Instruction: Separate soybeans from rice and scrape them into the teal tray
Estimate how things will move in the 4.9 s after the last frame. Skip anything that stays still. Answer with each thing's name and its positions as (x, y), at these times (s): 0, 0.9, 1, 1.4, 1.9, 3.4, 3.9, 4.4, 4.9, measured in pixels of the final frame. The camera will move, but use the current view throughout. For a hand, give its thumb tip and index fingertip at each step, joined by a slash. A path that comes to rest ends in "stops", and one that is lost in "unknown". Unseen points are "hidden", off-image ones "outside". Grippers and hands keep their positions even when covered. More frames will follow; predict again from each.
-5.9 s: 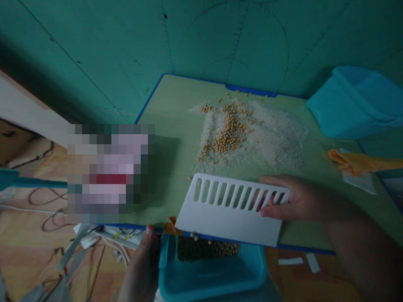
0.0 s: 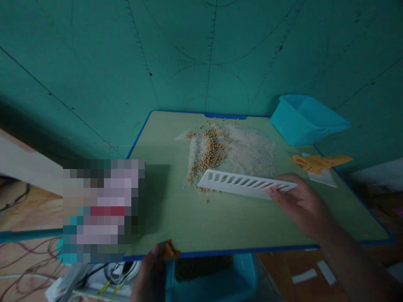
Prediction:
white slotted plastic scraper: (244, 185) (237, 204) (238, 208) (235, 232) (249, 250) (245, 197) (238, 221) (226, 175) (217, 187)
teal tray with green beans: (211, 276) (213, 281) (214, 282) (215, 284) (217, 286) (215, 282) stops
left hand: (168, 247)/(171, 245) (165, 246)/(165, 236) (166, 247)/(166, 237) (165, 245)/(167, 240) (166, 246)/(165, 243) (164, 247)/(168, 238) unknown
right hand: (269, 190)/(267, 187) (264, 208)/(259, 205) (265, 212)/(260, 207) (267, 226)/(253, 223) (282, 240)/(275, 239) (270, 200)/(274, 194) (264, 212)/(263, 210) (249, 178)/(251, 171) (239, 183)/(243, 178)

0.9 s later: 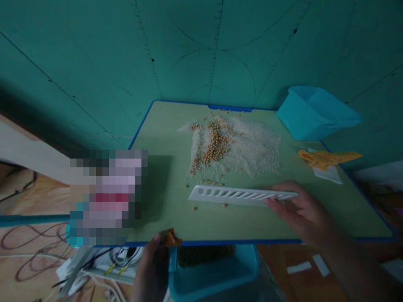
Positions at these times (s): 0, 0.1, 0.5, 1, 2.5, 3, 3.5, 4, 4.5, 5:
white slotted plastic scraper: (239, 196) (240, 201) (236, 223) (250, 241) (248, 190) (240, 213) (229, 167) (220, 179) (222, 207) (243, 182)
right hand: (267, 201)/(262, 198) (268, 205)/(262, 200) (269, 218)/(256, 215) (284, 233)/(277, 231) (274, 193)/(278, 187) (266, 205)/(265, 203) (253, 170)/(256, 164) (243, 175)/(247, 170) (249, 197)/(248, 195) (268, 180)/(268, 174)

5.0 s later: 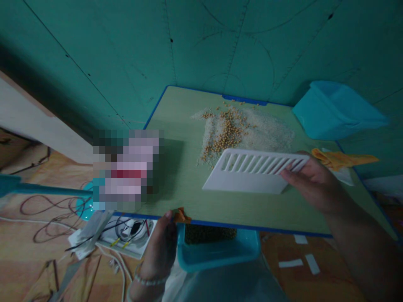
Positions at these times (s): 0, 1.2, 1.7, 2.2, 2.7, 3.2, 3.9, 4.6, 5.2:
white slotted plastic scraper: (253, 171) (252, 168) (241, 179) (214, 163) (223, 175) (240, 183) (239, 207) (295, 154) (293, 162)
left hand: (176, 211)/(181, 207) (174, 211)/(181, 215) (175, 211)/(180, 215) (175, 210)/(183, 204) (175, 212)/(182, 206) (176, 210)/(181, 204) (175, 213)/(178, 213) (178, 211)/(178, 207) (174, 211)/(179, 206)
right hand: (280, 171)/(280, 165) (275, 166)/(273, 155) (266, 176)/(263, 166) (237, 156)/(236, 147) (246, 166)/(246, 160) (262, 176)/(260, 170) (267, 205)/(260, 198) (316, 159)/(320, 153) (315, 168)/(320, 160)

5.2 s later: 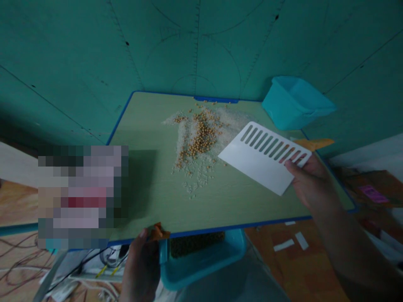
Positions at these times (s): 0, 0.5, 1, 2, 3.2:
white slotted plastic scraper: (264, 157) (254, 156) (245, 161) (235, 174) (252, 221)
right hand: (282, 160)/(285, 152) (273, 159)/(277, 150) (265, 160)/(265, 151) (258, 170)/(255, 163) (278, 214)/(271, 205)

